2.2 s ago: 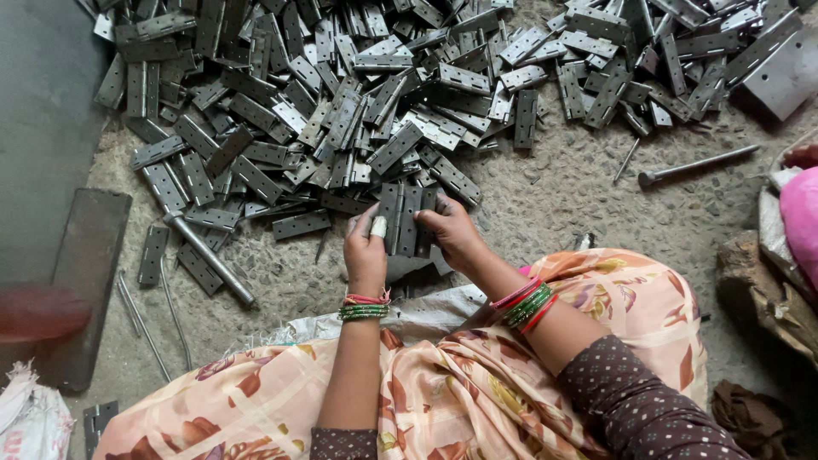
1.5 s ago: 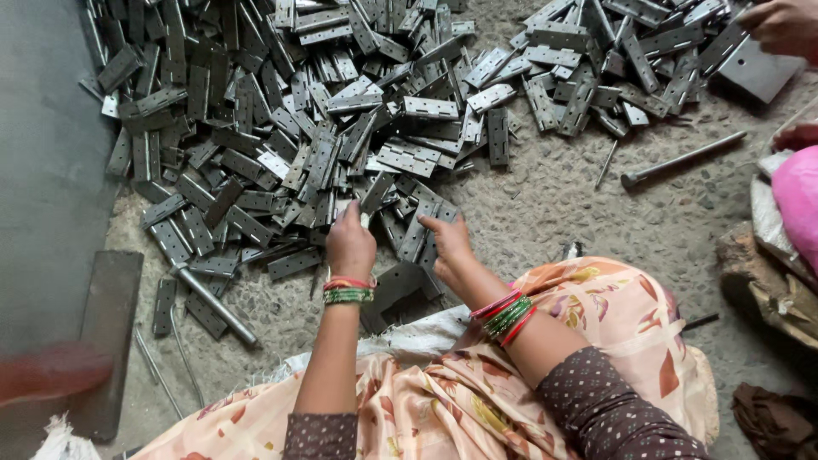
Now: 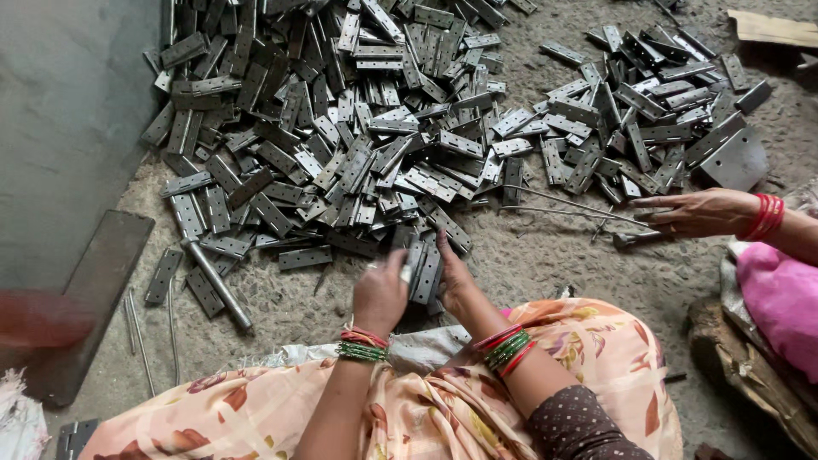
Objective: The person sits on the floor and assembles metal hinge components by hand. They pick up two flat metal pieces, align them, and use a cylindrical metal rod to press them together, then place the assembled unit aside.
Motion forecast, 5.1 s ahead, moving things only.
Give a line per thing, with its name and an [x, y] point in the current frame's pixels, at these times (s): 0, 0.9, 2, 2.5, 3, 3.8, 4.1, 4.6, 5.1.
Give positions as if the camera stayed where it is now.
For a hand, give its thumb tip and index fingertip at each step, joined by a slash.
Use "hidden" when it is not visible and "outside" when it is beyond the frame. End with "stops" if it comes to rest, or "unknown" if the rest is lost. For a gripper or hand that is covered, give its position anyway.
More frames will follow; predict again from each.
stack of metal hinges: [424, 266] [441, 256] [446, 253] [443, 248] [418, 267] [415, 265] [415, 263] [424, 250] [456, 208]
left hand: [393, 278]/[393, 258] [358, 272]/[353, 243] [386, 289]/[392, 273] [380, 296]/[381, 273] [382, 294]/[387, 264] [398, 292]/[392, 258] [396, 291]/[391, 252] [393, 260]/[407, 232] [386, 158]/[383, 146]
right hand: [436, 241]/[425, 251] [443, 238]/[450, 238] [451, 231]/[464, 234] [447, 231]/[453, 233] [407, 259]/[416, 246] [414, 251]/[415, 246] [407, 254]/[414, 242] [437, 246]/[432, 243] [478, 205]/[474, 202]

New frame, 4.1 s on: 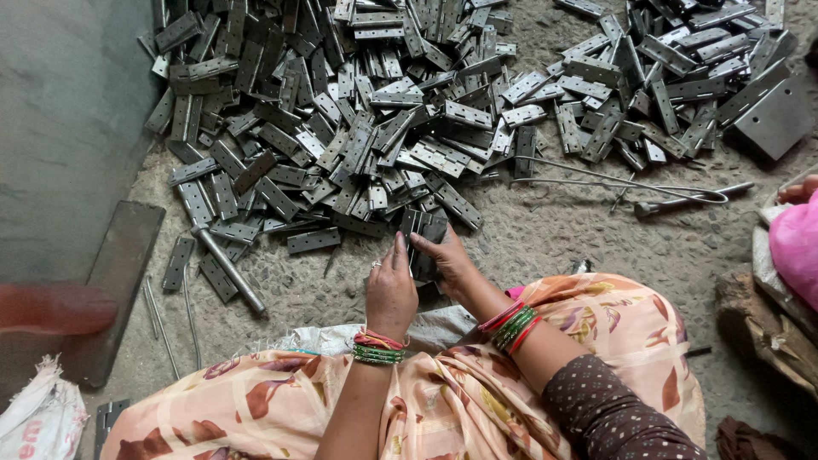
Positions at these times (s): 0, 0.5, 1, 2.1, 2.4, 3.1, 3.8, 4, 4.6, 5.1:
stack of metal hinges: [422, 243] [430, 230] [462, 183] [427, 241] [427, 243] [425, 241] [420, 234] [430, 234] [419, 232] [434, 212]
left hand: [404, 273]/[396, 233] [397, 242]/[410, 211] [388, 136]/[385, 122] [410, 261]/[400, 224] [407, 268]/[387, 222] [396, 252]/[386, 221] [383, 248]/[368, 214] [415, 256]/[422, 228] [416, 256]/[414, 233] [370, 175]/[351, 147]
right hand: [412, 235]/[420, 221] [444, 224]/[439, 221] [485, 178]/[481, 176] [420, 239]/[416, 232] [421, 243]/[419, 228] [423, 236]/[423, 222] [435, 223]/[427, 226] [431, 223]/[427, 223] [432, 228]/[424, 225] [452, 206]/[452, 208]

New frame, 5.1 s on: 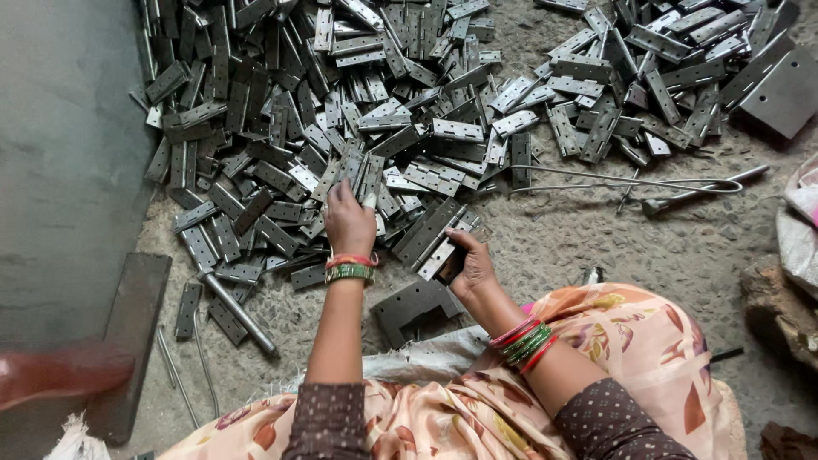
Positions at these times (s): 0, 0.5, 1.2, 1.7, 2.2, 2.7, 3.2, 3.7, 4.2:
stack of metal hinges: [435, 239] [446, 220] [448, 217] [444, 219] [443, 224] [487, 201] [508, 186] [509, 186] [473, 202]
shiny steel hinge: hidden hidden hidden hidden [445, 172] [445, 172] [445, 171] [462, 161] [407, 174]
left hand: [366, 208]/[345, 182] [378, 177]/[374, 163] [367, 182]/[354, 170] [347, 190]/[345, 183] [441, 251]/[435, 215] [409, 178]/[431, 160] [409, 179]/[431, 165] [434, 175]/[450, 161] [390, 181]/[388, 165]
right hand: [452, 232]/[452, 233] [457, 212]/[457, 212] [461, 206]/[460, 205] [460, 209]/[455, 209] [463, 211]/[439, 214] [508, 195]/[500, 188] [534, 181]/[526, 174] [532, 181]/[522, 173] [490, 194]/[481, 189]

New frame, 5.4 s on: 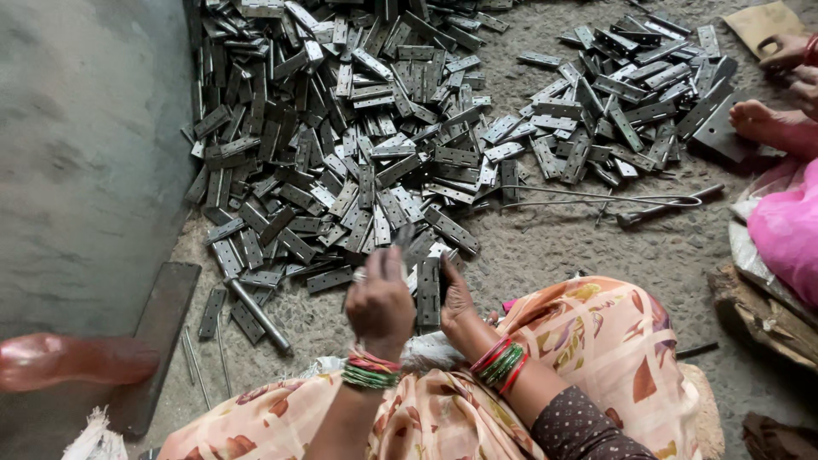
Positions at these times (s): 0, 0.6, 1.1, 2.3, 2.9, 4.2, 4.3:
stack of metal hinges: [427, 281] [450, 249] [454, 239] [457, 245] [436, 242] [453, 241] [452, 241]
left hand: [394, 263]/[388, 247] [368, 230]/[363, 218] [373, 236]/[374, 234] [391, 297]/[385, 280] [431, 268]/[432, 243] [348, 254]/[341, 248] [347, 245]/[342, 237]
right hand: [446, 254]/[425, 256] [462, 246]/[458, 244] [467, 237]/[462, 236] [466, 238]/[460, 235] [463, 235]/[437, 238] [476, 232]/[462, 227] [475, 232]/[460, 228]

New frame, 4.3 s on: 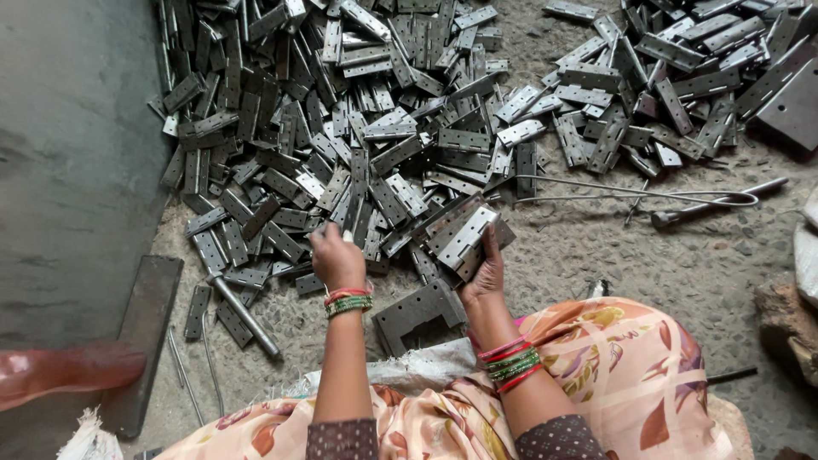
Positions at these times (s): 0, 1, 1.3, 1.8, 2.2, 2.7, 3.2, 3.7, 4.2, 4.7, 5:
stack of metal hinges: [463, 236] [472, 224] [475, 222] [480, 226] [473, 228] [451, 252] [416, 295] [415, 300] [409, 296] [405, 310] [406, 303]
left hand: [343, 237]/[338, 227] [371, 205]/[366, 204] [348, 191]/[349, 200] [406, 197]/[393, 195] [367, 209]/[364, 205] [443, 274]/[423, 239] [408, 328]/[385, 282] [390, 318]/[382, 280] [412, 323]/[382, 281] [266, 316]/[264, 320] [252, 320]/[265, 331]
right hand: [490, 228]/[472, 219] [490, 227]/[482, 216] [494, 224]/[487, 212] [498, 226]/[490, 214] [493, 229]/[484, 218] [462, 248]/[453, 241] [416, 332]/[420, 269] [417, 325]/[418, 271] [413, 332]/[413, 275] [404, 335]/[408, 287] [404, 327]/[408, 278]

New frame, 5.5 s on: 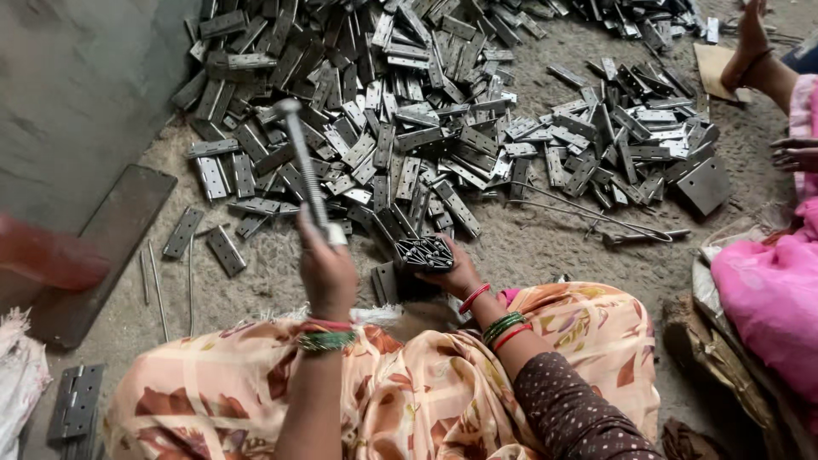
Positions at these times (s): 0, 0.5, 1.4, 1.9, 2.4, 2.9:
thick cylindrical metal rod: [305, 172] [429, 230] [396, 238] [325, 228] stops
left hand: [332, 233]/[304, 210] [414, 301]/[405, 259] [390, 285]/[376, 247] [372, 243]/[359, 223] [397, 235]/[381, 217] [391, 240]/[392, 236]

